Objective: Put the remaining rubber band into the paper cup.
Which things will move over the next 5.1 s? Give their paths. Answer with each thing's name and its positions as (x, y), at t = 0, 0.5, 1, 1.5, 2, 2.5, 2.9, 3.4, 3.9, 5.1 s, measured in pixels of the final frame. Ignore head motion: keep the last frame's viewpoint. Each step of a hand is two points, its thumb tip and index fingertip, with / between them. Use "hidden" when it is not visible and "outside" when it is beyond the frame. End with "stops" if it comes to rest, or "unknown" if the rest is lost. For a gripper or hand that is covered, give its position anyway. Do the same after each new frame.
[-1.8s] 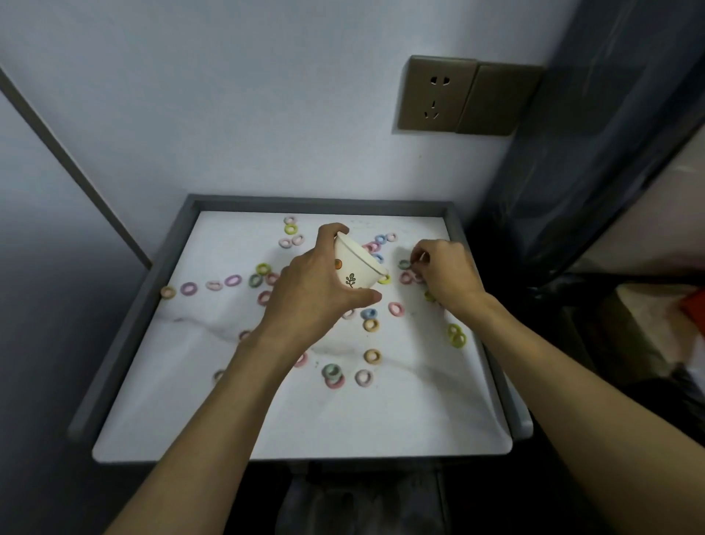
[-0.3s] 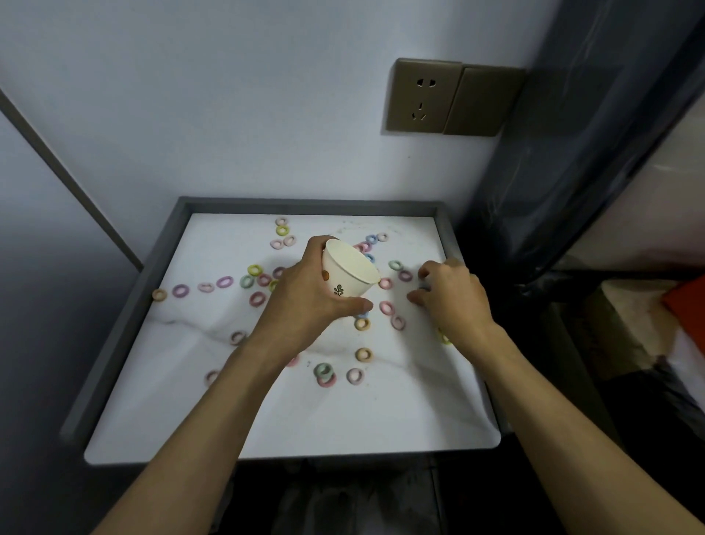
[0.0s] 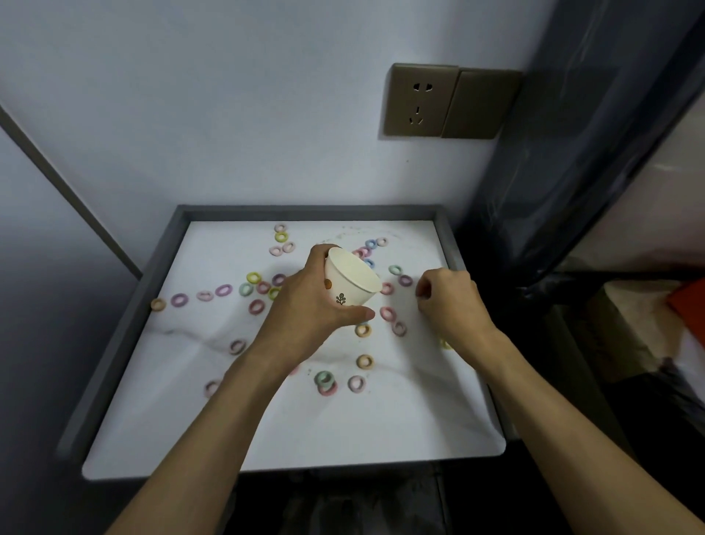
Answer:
white paper cup with leaf print: (349, 280) (355, 291) (351, 284) (351, 286) (348, 296) (308, 282) (312, 288) (320, 290) (311, 281) (296, 292)
left hand: (376, 314)/(343, 253) (380, 330)/(362, 266) (377, 319)/(347, 255) (375, 320)/(348, 259) (373, 335)/(349, 275) (335, 316)/(305, 258) (337, 322)/(307, 264) (346, 324)/(318, 268) (338, 316)/(306, 258) (322, 329)/(293, 266)
right hand: (427, 297)/(420, 295) (360, 287)/(354, 280) (416, 326)/(443, 316) (400, 314)/(405, 305) (364, 277)/(363, 276) (363, 323)/(370, 301) (364, 321)/(352, 321) (338, 270)/(325, 248) (371, 284)/(373, 273) (345, 354)/(354, 331)

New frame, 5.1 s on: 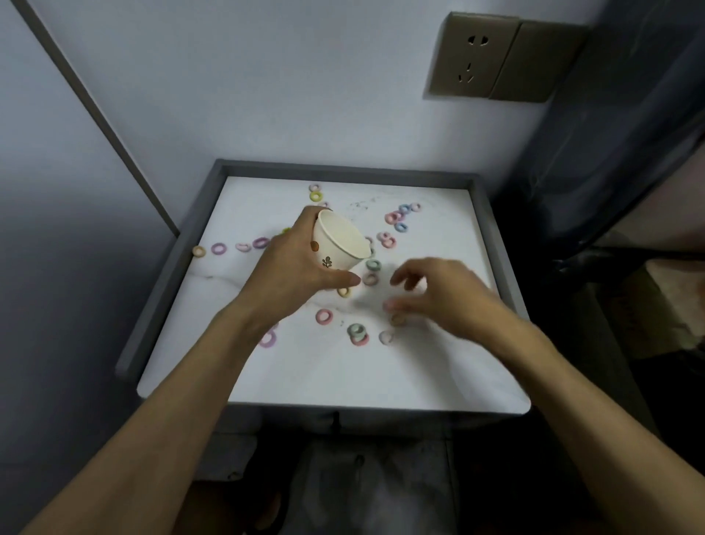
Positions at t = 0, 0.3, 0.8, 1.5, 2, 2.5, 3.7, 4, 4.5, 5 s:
white paper cup with leaf print: (338, 243) (315, 248) (323, 260) (333, 257) (301, 241) (304, 241) (299, 235) (315, 238) (320, 238) (309, 229)
bunch of green and pink rubber bands: (358, 334) (370, 325) (390, 310) hidden hidden hidden hidden hidden hidden hidden
left hand: (362, 280)/(336, 218) (343, 282)/(313, 220) (347, 294)/(322, 235) (354, 291)/(332, 234) (329, 274)/(298, 220) (330, 283)/(306, 223) (327, 267)/(292, 202) (341, 279)/(312, 206) (340, 276)/(316, 206) (344, 255)/(301, 199)
right hand: (380, 307)/(388, 287) (346, 331)/(362, 307) (398, 312)/(388, 314) (357, 231)/(338, 219) (370, 273)/(359, 268) (367, 234)/(359, 229) (378, 250)/(379, 254) (352, 204)/(346, 202) (342, 222)/(337, 222) (403, 210)/(407, 198)

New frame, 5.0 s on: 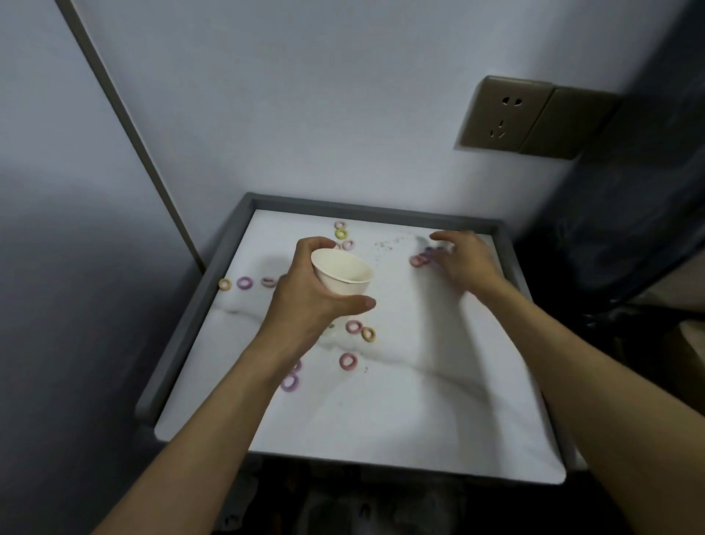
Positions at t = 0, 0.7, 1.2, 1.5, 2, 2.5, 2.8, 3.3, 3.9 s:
white paper cup with leaf print: (342, 275) (355, 289) (338, 284) (285, 272) (305, 290) (324, 303) (254, 283) (222, 284) (281, 305)
bunch of blue and pink rubber bands: (424, 257) (425, 304) hidden hidden hidden hidden hidden hidden hidden
bunch of purple and pale pink rubber bands: (291, 377) (291, 377) (291, 377) (291, 377) (291, 377) (291, 377) (291, 377) (281, 364) hidden
left hand: (375, 303)/(336, 245) (386, 323)/(353, 257) (365, 324)/(335, 254) (320, 302)/(282, 242) (330, 326)/(299, 262) (349, 339)/(328, 270) (287, 313)/(251, 254) (257, 310)/(214, 257) (308, 342)/(280, 275)
right hand: (428, 255)/(432, 242) (431, 295)/(418, 301) (371, 267)/(356, 250) (337, 354)/(335, 318) (380, 327)/(364, 336) (321, 297)/(312, 290) (316, 299)/(317, 285) (280, 379)/(274, 365) (317, 277)/(313, 276)

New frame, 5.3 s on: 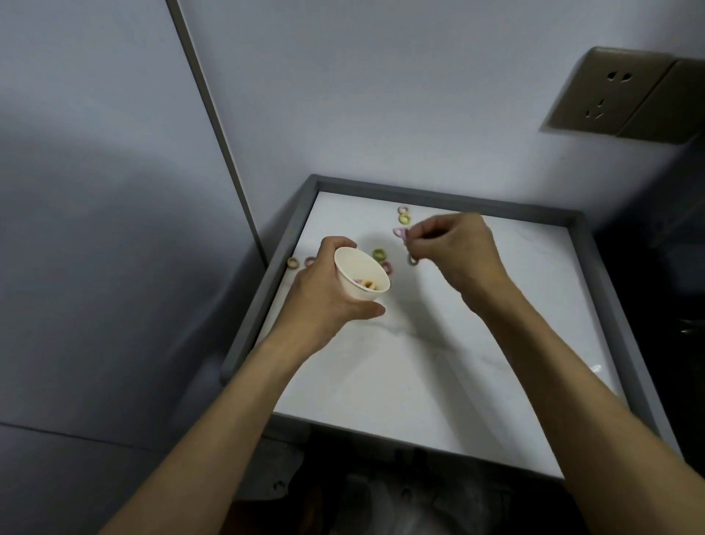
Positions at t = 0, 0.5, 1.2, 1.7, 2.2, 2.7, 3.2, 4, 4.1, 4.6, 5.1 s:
white paper cup with leaf print: (360, 275) (330, 261) (327, 263) (332, 258) (319, 243) (330, 254) (320, 246) (258, 239) (261, 243) (286, 247) (276, 242)
bunch of pale pink and yellow rubber bands: (403, 221) (403, 221) (403, 221) (402, 219) (402, 217) (399, 233) (324, 246) hidden hidden hidden hidden
bunch of yellow, green and pink rubber bands: (381, 259) (381, 259) (384, 269) (333, 263) hidden hidden hidden hidden hidden hidden hidden
purple rubber band: (310, 261) (310, 261) (310, 261) (310, 261) (310, 261) (310, 261) (310, 261) (310, 261) (310, 261) (289, 239) (277, 240)
left hand: (386, 312)/(358, 249) (360, 291)/(324, 236) (358, 294)/(323, 236) (363, 289)/(327, 233) (354, 270)/(312, 218) (365, 283)/(324, 227) (353, 273)/(313, 218) (301, 263)/(251, 218) (304, 264)/(254, 220) (322, 273)/(280, 221) (312, 267)/(268, 218)
right hand: (400, 242)/(401, 240) (380, 235)/(373, 228) (387, 267)/(383, 263) (344, 242)/(331, 236) (396, 231)/(394, 218) (405, 236)/(393, 235) (336, 219)/(322, 212) (339, 274)/(332, 267) (347, 270)/(339, 269) (289, 245)/(282, 238) (283, 215)/(263, 211)

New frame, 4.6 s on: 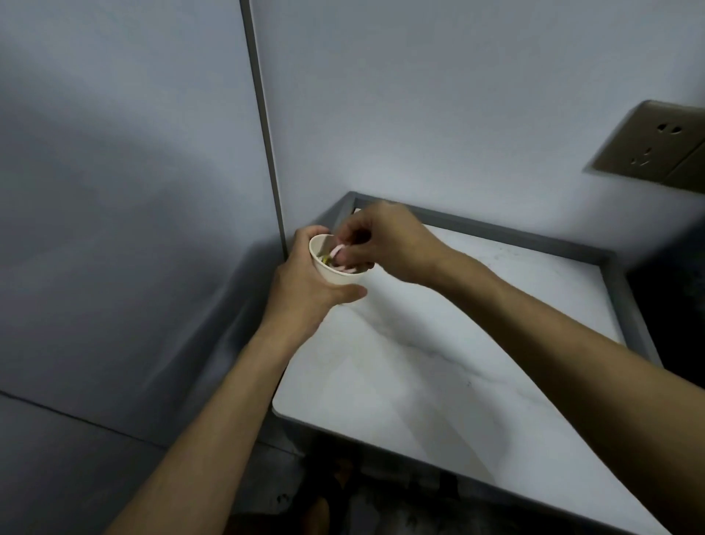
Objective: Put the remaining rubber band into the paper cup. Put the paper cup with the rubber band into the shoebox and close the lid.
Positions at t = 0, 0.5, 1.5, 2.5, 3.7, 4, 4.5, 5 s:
white paper cup with leaf print: (335, 261) (325, 255) (332, 257) outside outside outside outside outside
orange rubber band: hidden hidden (389, 280) outside hidden hidden hidden hidden
left hand: (368, 291)/(331, 235) (359, 284)/(320, 231) (362, 292)/(326, 235) outside outside outside outside outside
right hand: (340, 260)/(334, 253) (337, 230)/(320, 226) (396, 284)/(389, 286) outside outside outside unknown

